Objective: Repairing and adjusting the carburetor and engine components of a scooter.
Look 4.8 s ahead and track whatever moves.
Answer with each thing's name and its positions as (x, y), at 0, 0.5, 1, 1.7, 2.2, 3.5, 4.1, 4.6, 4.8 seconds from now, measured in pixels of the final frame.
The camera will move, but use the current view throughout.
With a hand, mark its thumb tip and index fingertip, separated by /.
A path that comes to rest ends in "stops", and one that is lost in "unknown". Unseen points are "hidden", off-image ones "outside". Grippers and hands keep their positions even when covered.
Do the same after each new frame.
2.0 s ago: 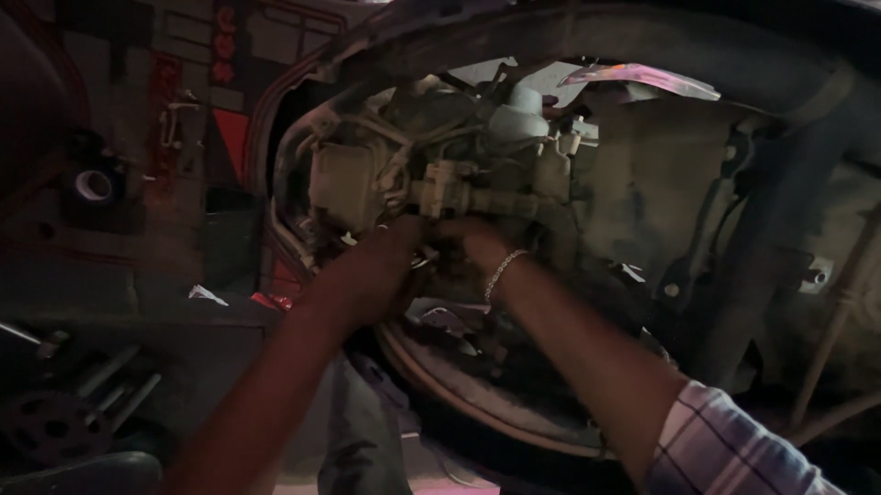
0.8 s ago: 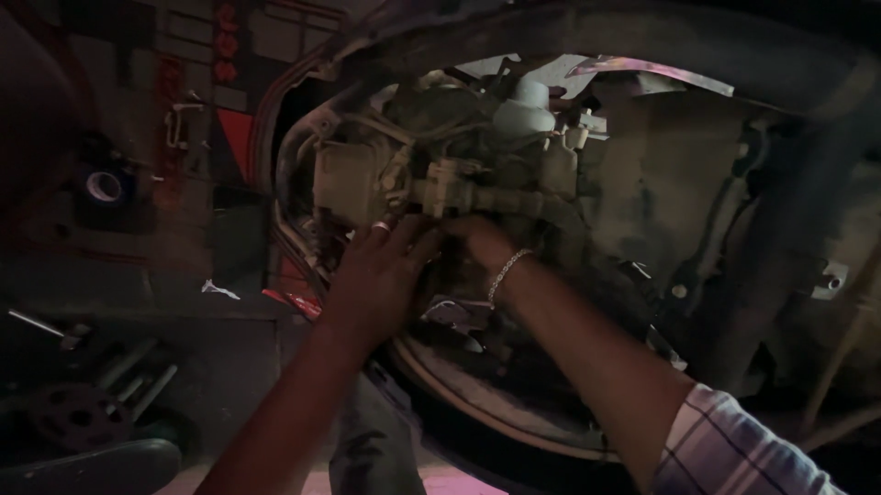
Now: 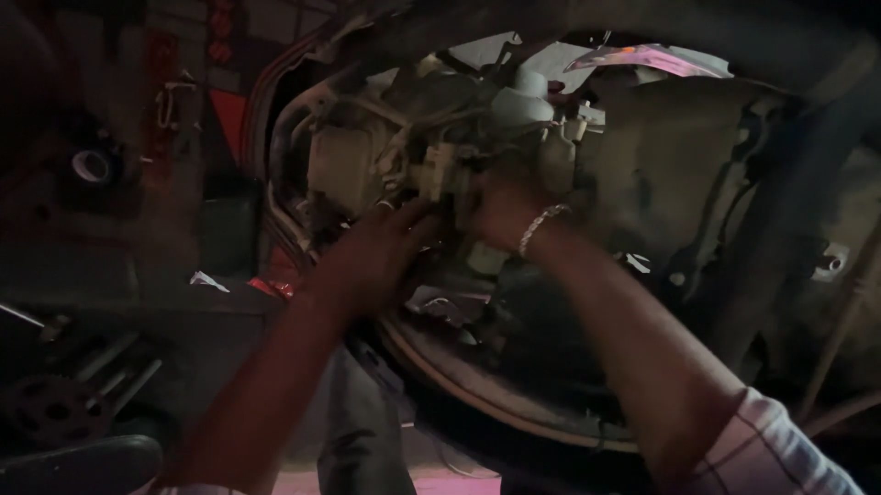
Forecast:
left hand: (413, 270)/(434, 217) (403, 268)/(434, 217) (419, 260)/(462, 216) (438, 296)/(442, 239) (418, 238)/(405, 205) (418, 256)/(427, 230) (431, 294)/(441, 228) (411, 255)/(413, 214) (416, 245)/(393, 188)
right hand: (463, 205)/(482, 203) (495, 211)/(503, 206) (435, 186)/(428, 174) (419, 183)/(430, 172) (423, 177)/(457, 168) (419, 174)/(447, 172) (415, 195)/(450, 173) (423, 191)/(452, 171) (417, 186)/(455, 172)

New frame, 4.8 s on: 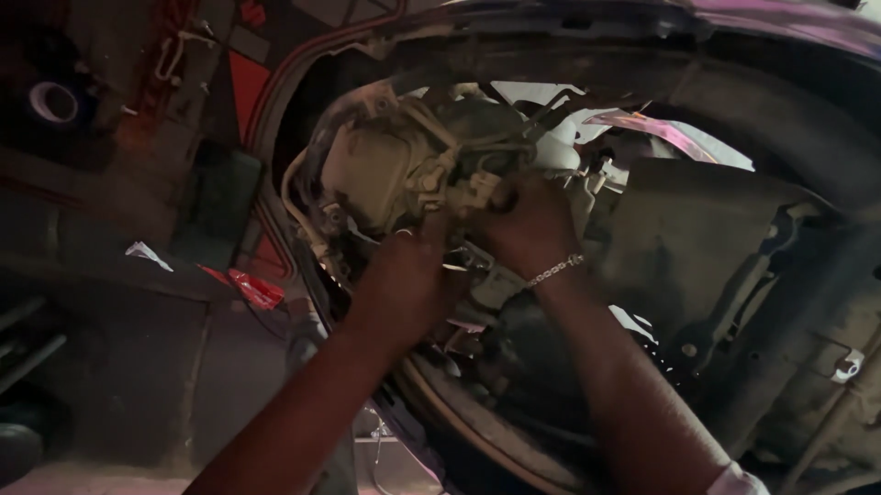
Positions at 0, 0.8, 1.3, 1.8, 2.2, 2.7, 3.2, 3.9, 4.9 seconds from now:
left hand: (462, 276)/(450, 214) (445, 260)/(436, 250) (440, 228)/(435, 222) (448, 227)/(432, 217) (444, 238)/(433, 238) (447, 235)/(428, 229) (446, 228)/(429, 212) (431, 239)/(419, 231) (459, 247)/(455, 242)
right hand: (464, 215)/(502, 209) (476, 253)/(490, 240) (484, 245)/(490, 236) (477, 247)/(485, 237) (479, 256)/(496, 223) (485, 269)/(499, 262) (498, 262)/(504, 243) (483, 260)/(478, 261) (488, 251)/(487, 243)

